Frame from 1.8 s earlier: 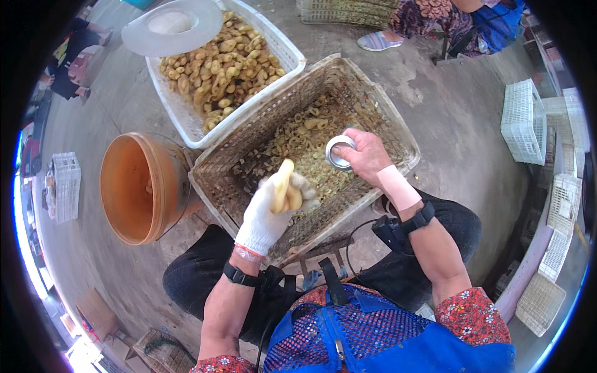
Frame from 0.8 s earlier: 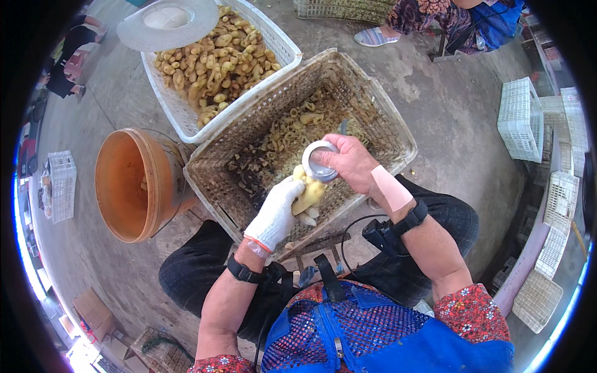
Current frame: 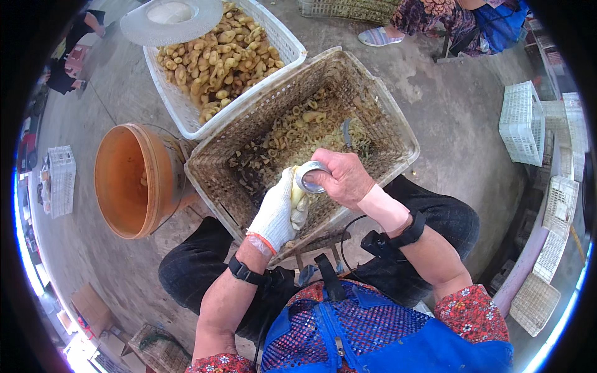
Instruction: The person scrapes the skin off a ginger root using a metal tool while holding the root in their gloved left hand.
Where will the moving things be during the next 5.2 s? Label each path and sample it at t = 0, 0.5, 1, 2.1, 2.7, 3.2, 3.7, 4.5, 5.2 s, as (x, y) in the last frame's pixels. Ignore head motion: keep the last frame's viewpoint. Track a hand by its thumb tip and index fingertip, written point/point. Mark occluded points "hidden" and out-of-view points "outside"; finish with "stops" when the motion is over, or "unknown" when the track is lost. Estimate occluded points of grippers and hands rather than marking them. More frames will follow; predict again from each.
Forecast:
ginger root: (297, 189) (296, 192) (296, 194) (286, 182) (308, 174) (302, 172) (307, 157) (305, 201) (268, 181)
round metal lid scraper: (312, 177) (310, 182) (316, 168) (332, 182) (314, 206) (314, 197) (312, 187) (319, 179) (323, 175)
left hand: (287, 169)/(303, 188) (285, 174)/(304, 187) (294, 176)/(321, 188) (276, 160)/(291, 168) (299, 165)/(301, 168) (293, 150)/(297, 150) (295, 138)/(304, 146) (305, 163)/(318, 160) (255, 165)/(282, 171)
right hand: (310, 173)/(314, 167) (309, 177)/(310, 170) (310, 162)/(311, 162) (321, 184)/(314, 177) (295, 184)/(290, 179) (296, 155)/(291, 161) (301, 144)/(303, 151) (311, 126)/(321, 140) (325, 171)/(326, 162)

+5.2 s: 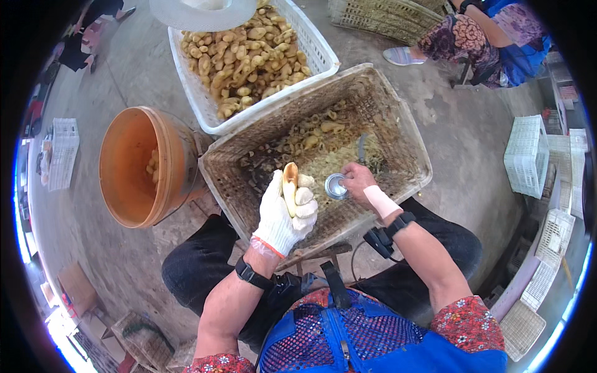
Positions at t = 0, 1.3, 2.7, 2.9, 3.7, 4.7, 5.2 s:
ginger root: (290, 188) (295, 183) (302, 187) (305, 189) (279, 189) (276, 195) (276, 189)
round metal lid scraper: (337, 186) hidden hidden hidden (317, 202) stops
curved knife with wooden handle: (361, 152) (302, 182) (302, 186) (304, 181) (347, 144) (342, 152) (334, 139)
left hand: (279, 170)/(307, 181) (284, 180)/(297, 170) (298, 191)/(311, 198) (292, 193)/(312, 195) (268, 186)/(293, 184) (263, 177)/(282, 181) (258, 162)/(284, 171)
right hand: (340, 183)/(341, 175) (309, 193)/(316, 189) (318, 194)/(321, 191) (319, 184)/(323, 183) (319, 193)/(317, 189) (356, 172)/(360, 164) (336, 145)/(335, 146)

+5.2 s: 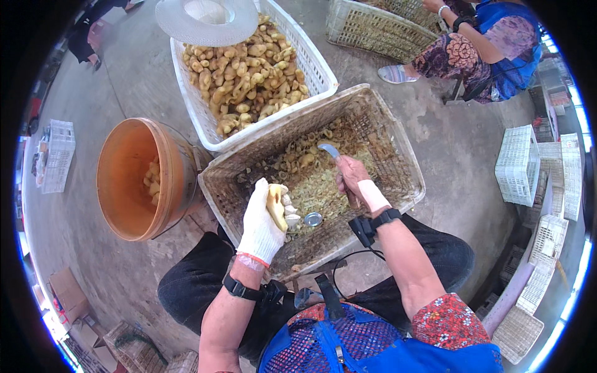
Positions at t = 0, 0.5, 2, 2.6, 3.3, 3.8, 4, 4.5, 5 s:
ginger root: (276, 206) (297, 214) (302, 217) (302, 210) (302, 203) (299, 205) (303, 201) (304, 209) (305, 199)
curved knife with wooden handle: (338, 161) outside (379, 240) (377, 244) (373, 246) (374, 255) (390, 253) (375, 241) (380, 248)
left hand: (259, 180)/(284, 189) (284, 180)/(308, 193) (295, 184)/(314, 198) (292, 184)/(309, 199) (289, 188)/(304, 193) (283, 195)/(298, 189) (290, 198)/(302, 184) (299, 191)/(314, 203) (298, 186)/(306, 180)
right hand: (333, 163)/(332, 164) (347, 203)/(341, 206) (320, 214)/(326, 226) (315, 214)/(318, 227) (314, 217)/(313, 231) (315, 217)/(311, 233) (321, 213)/(318, 230) (312, 219)/(313, 216) (316, 213)/(313, 229)

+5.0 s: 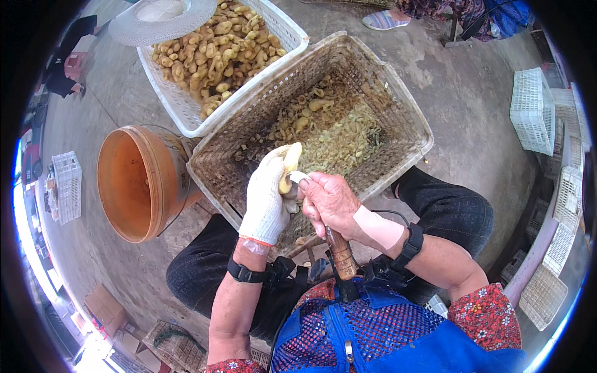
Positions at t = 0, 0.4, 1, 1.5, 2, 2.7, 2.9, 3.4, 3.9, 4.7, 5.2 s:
ginger root: (290, 167) (285, 163) (285, 169) (279, 163) (283, 164) (272, 157) (270, 156) (278, 156) (276, 158) (254, 173) (257, 174)
curved knife with wooden handle: (329, 227) (331, 224) (325, 228) (321, 229) (324, 230) (331, 223) (354, 180) (326, 202) (324, 200) (341, 149) (348, 124)
left hand: (277, 155)/(289, 147) (271, 151)/(288, 143) (270, 149)/(292, 155) (263, 151)/(282, 150) (268, 149)/(291, 154) (251, 148)/(275, 142) (250, 141)/(278, 139) (262, 145)/(274, 141) (251, 144)/(276, 142) (254, 165)/(250, 158) (241, 175)/(243, 171)
right hand: (300, 181)/(301, 199) (300, 178)/(304, 196) (296, 186)/(299, 203) (302, 182)/(296, 201) (300, 184)/(299, 202) (311, 165)/(307, 184) (341, 130)/(334, 149) (302, 177)/(311, 182) (301, 176)/(308, 178) (335, 136)/(330, 130) (315, 184)/(311, 183)

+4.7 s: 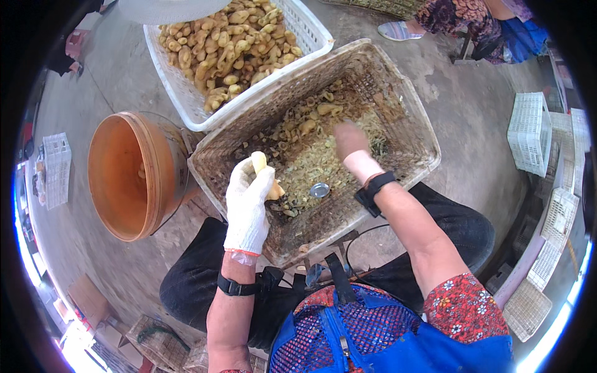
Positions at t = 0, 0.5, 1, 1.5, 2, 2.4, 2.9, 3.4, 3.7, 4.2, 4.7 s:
ginger root: (266, 176) (268, 177) (302, 173) (321, 214) (311, 198) (319, 213) (317, 200) (317, 211) (320, 204) (319, 203) (317, 208)
round metal lid scraper: (319, 190) (324, 181) (333, 164) (353, 203) (346, 204) (337, 204) (358, 178) (342, 197) (372, 156) (348, 199) (337, 200)
curved knife with wooden handle: (363, 161) (370, 136) stops
left hand: (268, 168)/(262, 160) (251, 177)/(253, 173) (298, 184)/(291, 178) (310, 180)/(337, 197) (300, 172)/(327, 179) (309, 176)/(333, 185) (299, 178)/(327, 187) (307, 182)/(331, 185) (304, 184)/(333, 187) (310, 181)/(330, 188) (306, 181)/(327, 198)
right hand: (343, 143)/(339, 136) (316, 188)/(312, 187) (335, 153)/(333, 146) (338, 179)/(339, 171) (335, 188)/(336, 173) (322, 198)/(321, 192) (344, 166)/(343, 164) (332, 187)/(329, 182) (358, 149)/(360, 143) (336, 188)/(337, 187) (329, 192)/(334, 185)

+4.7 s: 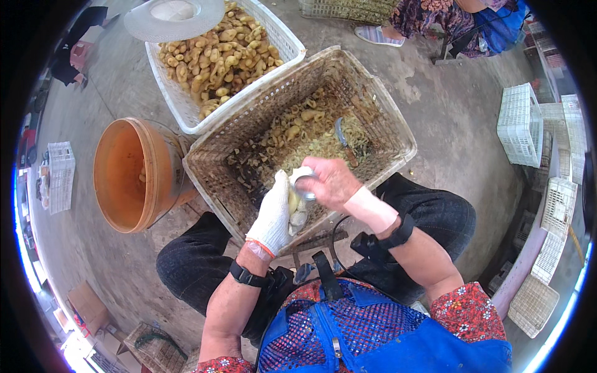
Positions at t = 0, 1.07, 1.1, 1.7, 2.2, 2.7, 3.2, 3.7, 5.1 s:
ginger root: (293, 197) (295, 191) (294, 190) (296, 186) (299, 188) (296, 197) (290, 185) (295, 181) (300, 190)
round metal lid scraper: (304, 183) (345, 142) (340, 145) (343, 142) (318, 160) (309, 173) (347, 140) (318, 166) (330, 158)
left hand: (282, 172)/(302, 188) (285, 172)/(312, 179) (285, 171)/(312, 178) (283, 168)/(304, 169) (281, 167)/(303, 177) (283, 170)/(301, 177) (278, 166)/(302, 175) (314, 191)/(311, 171) (312, 192)/(306, 180)
right hand: (302, 180)/(307, 174) (337, 138)/(338, 137) (333, 141)/(333, 140) (333, 139)/(337, 140) (317, 153)/(323, 151) (303, 170)/(306, 167) (335, 138)/(340, 140) (309, 163)/(309, 154) (321, 161)/(320, 153)

